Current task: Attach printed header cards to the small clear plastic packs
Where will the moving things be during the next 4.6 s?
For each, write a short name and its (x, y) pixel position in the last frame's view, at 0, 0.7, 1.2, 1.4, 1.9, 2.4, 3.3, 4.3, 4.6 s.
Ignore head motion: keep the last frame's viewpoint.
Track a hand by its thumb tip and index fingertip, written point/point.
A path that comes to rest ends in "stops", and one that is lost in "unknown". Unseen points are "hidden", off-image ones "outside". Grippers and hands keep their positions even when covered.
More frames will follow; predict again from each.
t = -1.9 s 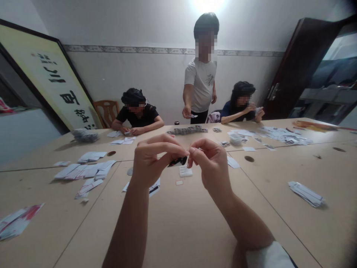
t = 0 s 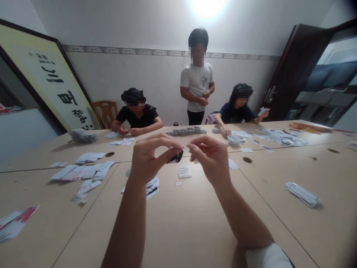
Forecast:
black printed header card: (176, 157) (175, 160) (175, 160) (177, 159) (177, 148) (175, 143) (189, 153) (189, 150) (188, 149)
white backing paper: (188, 147) (183, 154) (187, 155) (190, 154) (211, 150) (211, 162) stops
left hand: (182, 150)/(183, 148) (181, 153)/(182, 152) (183, 154)/(184, 152) (183, 154)/(184, 151) (181, 150)/(184, 145) (178, 150)/(178, 139) (189, 157)/(194, 133) (185, 155)/(186, 130) (185, 152)/(182, 131)
right hand: (188, 146)/(189, 150) (182, 152)/(184, 155) (188, 149)/(192, 154) (193, 146)/(196, 151) (215, 146)/(219, 147) (216, 161)/(212, 157) (188, 150)/(192, 145) (197, 145)/(196, 145) (195, 145)/(195, 146)

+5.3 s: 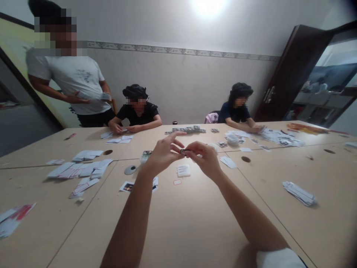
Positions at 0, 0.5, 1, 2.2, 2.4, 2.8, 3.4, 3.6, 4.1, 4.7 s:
black printed header card: (187, 151) (188, 149) (199, 142) (199, 148) (199, 147) (206, 142) (207, 123) (215, 124) (219, 119) (215, 120)
small clear plastic pack: (184, 170) (184, 170) (184, 170) (183, 165) (184, 158) (182, 147) (199, 155) (209, 155) (213, 150) (209, 153)
left hand: (186, 154)/(187, 136) (188, 146)/(186, 135) (181, 142)/(181, 137) (184, 163)/(184, 158) (178, 162)/(186, 150) (178, 144)/(179, 131) (201, 145)/(191, 136) (206, 145)/(200, 143) (208, 158)/(210, 160) (199, 160)/(205, 157)
right hand: (184, 151)/(185, 153) (189, 148)/(187, 141) (200, 141)/(200, 139) (198, 146)/(201, 147) (199, 145)/(202, 146) (203, 141)/(207, 141) (207, 127)/(210, 117) (222, 126)/(217, 117) (229, 125)/(220, 116) (219, 129)/(218, 118)

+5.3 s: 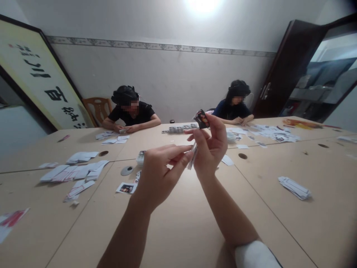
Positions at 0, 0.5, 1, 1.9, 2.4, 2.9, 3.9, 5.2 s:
black printed header card: (202, 119) (208, 120) (219, 116) (222, 113) (235, 115) (225, 124) (197, 133) (186, 144)
small clear plastic pack: (193, 156) (196, 152) (202, 153) (191, 152) (211, 158) (190, 153) (181, 143) (179, 145)
left hand: (193, 154)/(196, 151) (177, 143)/(180, 140) (212, 164)/(204, 147) (196, 153)/(199, 147) (211, 164)/(214, 159) (199, 155)/(191, 138) (185, 146)/(174, 132) (177, 140)/(176, 132)
right hand: (195, 132)/(206, 117) (207, 134)/(214, 118) (223, 127)/(225, 115) (197, 130)/(226, 108) (228, 134)/(242, 113) (223, 127)/(228, 123) (195, 133)/(202, 131) (184, 141)/(186, 138)

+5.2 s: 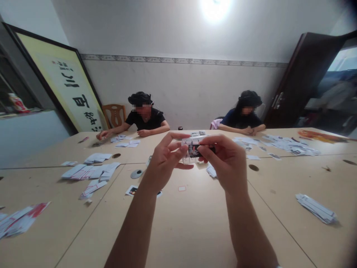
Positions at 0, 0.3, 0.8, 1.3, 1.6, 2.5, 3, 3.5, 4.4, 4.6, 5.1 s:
left hand: (191, 146)/(189, 139) (191, 144)/(189, 139) (192, 146)/(189, 143) (194, 146)/(190, 143) (194, 147)/(189, 144) (192, 145)/(189, 143) (193, 145)/(188, 144) stops

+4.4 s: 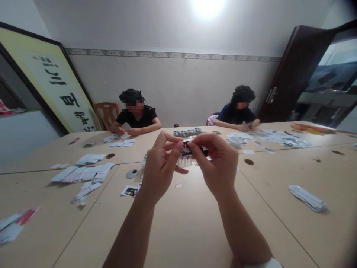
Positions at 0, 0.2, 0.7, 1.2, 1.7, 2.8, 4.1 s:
black printed header card: (193, 150) (193, 149) (193, 148) (187, 144) stops
left hand: (187, 142)/(179, 145) (187, 143)/(180, 145) (187, 142)/(180, 144) (180, 139)/(174, 142) (178, 138)/(173, 142) (182, 140)/(175, 144) (181, 140)/(175, 145)
right hand: (192, 145)/(193, 147) (191, 144)/(193, 146) (190, 143)/(198, 144) (192, 142)/(202, 146) (197, 139)/(200, 145) (198, 139)/(202, 145) (197, 138)/(203, 148)

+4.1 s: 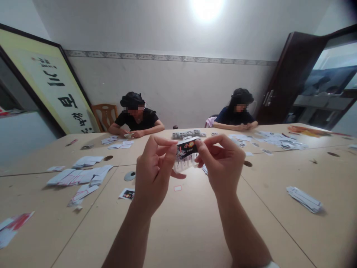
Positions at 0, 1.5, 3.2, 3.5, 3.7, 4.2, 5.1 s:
black printed header card: (188, 148) (178, 144) (149, 157) stops
small clear plastic pack: (187, 155) (178, 150) (149, 160) stops
left hand: (181, 143)/(175, 148) (177, 147)/(167, 140) (154, 157)/(149, 154) (143, 144)/(134, 138) (91, 129)/(82, 123) (57, 146)/(49, 136) (12, 175)/(1, 164)
right hand: (196, 141)/(203, 150) (190, 145)/(191, 139) unknown

